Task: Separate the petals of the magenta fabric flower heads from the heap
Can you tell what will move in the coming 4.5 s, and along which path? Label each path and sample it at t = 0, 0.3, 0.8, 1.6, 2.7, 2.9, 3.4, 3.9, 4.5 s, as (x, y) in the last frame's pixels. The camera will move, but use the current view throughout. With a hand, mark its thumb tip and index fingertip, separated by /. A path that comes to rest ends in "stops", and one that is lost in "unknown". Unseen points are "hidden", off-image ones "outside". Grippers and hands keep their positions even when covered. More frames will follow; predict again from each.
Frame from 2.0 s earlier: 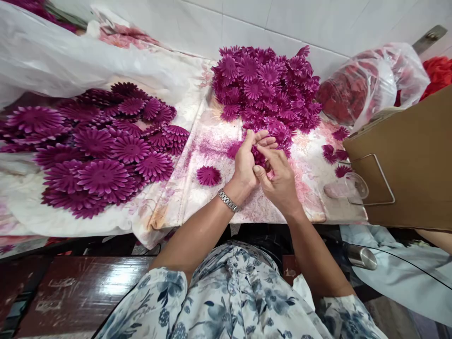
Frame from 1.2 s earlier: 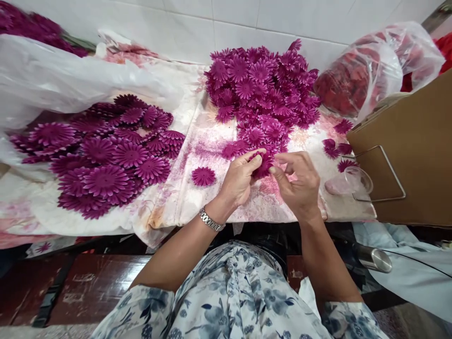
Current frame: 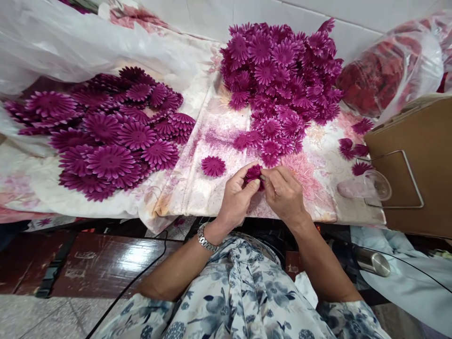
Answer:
small stack of magenta fabric petals: (254, 176) (250, 177) (239, 173) (252, 174) (247, 174) (248, 177) (249, 180) (249, 178) (250, 185)
spiky magenta fabric petal layer: hidden hidden hidden hidden (293, 148) (294, 150) (304, 146) stops
left hand: (263, 179)/(261, 165) (256, 175)/(251, 169) (248, 171)/(240, 163) (258, 172)/(260, 171) (240, 165)/(249, 164) (244, 167)/(251, 161) (256, 177)/(260, 167) (258, 179)/(258, 166) (261, 181)/(258, 179)
right hand: (266, 177)/(258, 175) (265, 173)/(258, 173) (289, 158)/(286, 158) (259, 172)/(258, 178) (291, 142)/(290, 145) (294, 142)/(292, 146) (250, 179)/(250, 179) (257, 173)/(255, 178) (263, 173)/(261, 182)

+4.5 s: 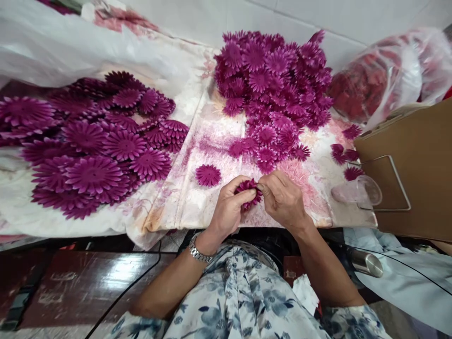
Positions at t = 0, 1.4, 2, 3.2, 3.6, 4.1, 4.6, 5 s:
small stack of magenta fabric petals: (248, 194) (248, 194) (254, 192) (253, 198) (254, 199) stops
magenta fabric petal layer: hidden hidden hidden (325, 133) (310, 143) (268, 140) hidden hidden
left hand: (259, 190)/(256, 187) (254, 188)/(256, 177) (253, 195)/(255, 177) (255, 189)/(253, 187) (257, 190)/(257, 188) stops
right hand: (262, 182)/(260, 190) (254, 193)/(254, 194) (308, 148)/(299, 146) (331, 131)/(323, 140) (315, 142)/(308, 141) (264, 140)/(263, 137) (297, 146)/(306, 141) (314, 148)/(312, 140)

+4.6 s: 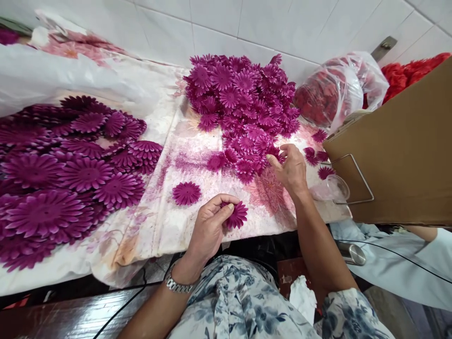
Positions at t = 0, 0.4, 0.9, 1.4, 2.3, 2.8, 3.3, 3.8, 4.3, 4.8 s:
small stack of magenta fabric petals: (236, 215) (237, 214) (244, 219) (240, 218) (231, 234) (236, 232) (235, 232) (240, 232) (234, 228) (214, 220)
magenta fabric petal layer: (274, 153) (280, 153) (259, 182) (250, 201) (249, 207) (251, 211) (257, 205) (259, 214) (246, 204) hidden
left hand: (237, 204)/(238, 203) (237, 203)/(238, 203) (249, 193)/(251, 207) (247, 203)/(241, 204) (251, 211)/(244, 216) (249, 212)/(244, 219) (246, 213)/(246, 204) (251, 215)/(247, 213) (243, 210)/(246, 206) (214, 190)/(221, 203)
right hand: (271, 155)/(280, 150) (287, 156)/(283, 148) (266, 184)/(266, 179) (259, 204)/(259, 200) (263, 215)/(256, 211) (249, 223)/(248, 209) (257, 207)/(257, 213) (269, 222)/(272, 223) (251, 212)/(249, 213) (274, 145)/(276, 133)

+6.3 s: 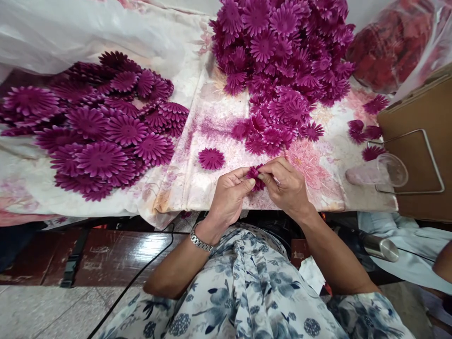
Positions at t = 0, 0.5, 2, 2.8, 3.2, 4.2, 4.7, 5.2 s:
left hand: (265, 179)/(261, 169) (258, 171)/(256, 165) (257, 172)/(258, 167) (261, 174)/(260, 167) (263, 174)/(260, 167) (261, 179)/(260, 164) (258, 179)/(260, 159) (258, 175)/(257, 157)
right hand: (261, 174)/(257, 178) (280, 145)/(278, 142) (300, 128)/(299, 123) (267, 163)/(268, 160) (262, 166)/(261, 174) (265, 171)/(261, 177) (265, 175)/(257, 178) (259, 172)/(264, 175)

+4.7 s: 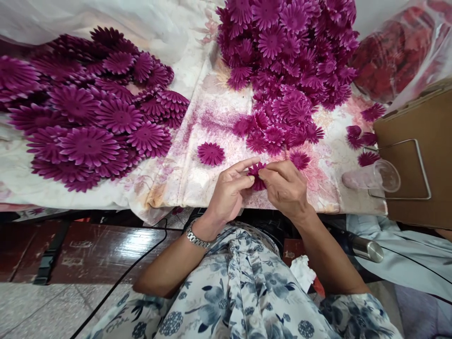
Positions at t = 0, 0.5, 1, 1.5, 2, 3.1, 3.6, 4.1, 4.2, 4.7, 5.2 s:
small stack of magenta fabric petals: (257, 176) (258, 168) (256, 167) (256, 166) (255, 166) (258, 168) (259, 170) (257, 169) (256, 170) (256, 170) (260, 172)
left hand: (260, 177)/(262, 157) (260, 173)/(259, 154) (263, 176)/(262, 156) (259, 170)/(258, 163) (259, 168)/(251, 155) (258, 168)/(259, 153) (259, 167)/(258, 153) (261, 171)/(261, 154) stops
right hand: (266, 173)/(258, 176) (260, 170)/(265, 173) (266, 168)/(264, 171) (263, 169)/(260, 175) (263, 168)/(264, 168) (278, 158)/(281, 152) (298, 147)/(292, 149) (258, 167)/(259, 173) (264, 164)/(261, 169) (264, 168)/(265, 167) (313, 146)/(308, 141)

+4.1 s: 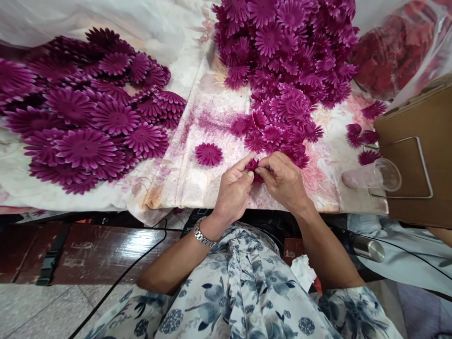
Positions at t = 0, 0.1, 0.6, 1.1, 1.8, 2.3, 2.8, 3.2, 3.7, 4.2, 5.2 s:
small stack of magenta fabric petals: (254, 169) (254, 171) (254, 170) (257, 172) (259, 173) (257, 174) (259, 173) (258, 174) (259, 174) (259, 173) (262, 176)
left hand: (259, 172)/(259, 155) (258, 172)/(259, 154) (257, 170)/(257, 153) (257, 171)/(258, 154) (259, 173)/(260, 154) (262, 173)/(262, 157) (260, 174)/(262, 156) (262, 174)/(264, 158) (259, 175)/(260, 156) (261, 174)/(263, 159) (264, 176)/(265, 161)
right hand: (256, 167)/(256, 174) (262, 165)/(259, 170) (262, 168)/(263, 167) (311, 146)/(306, 140) (296, 154)/(289, 154) (258, 173)/(259, 177) (326, 142)/(321, 130) (258, 173)/(259, 176) (317, 149)/(310, 145) (262, 171)/(260, 174) (270, 171)/(266, 174)

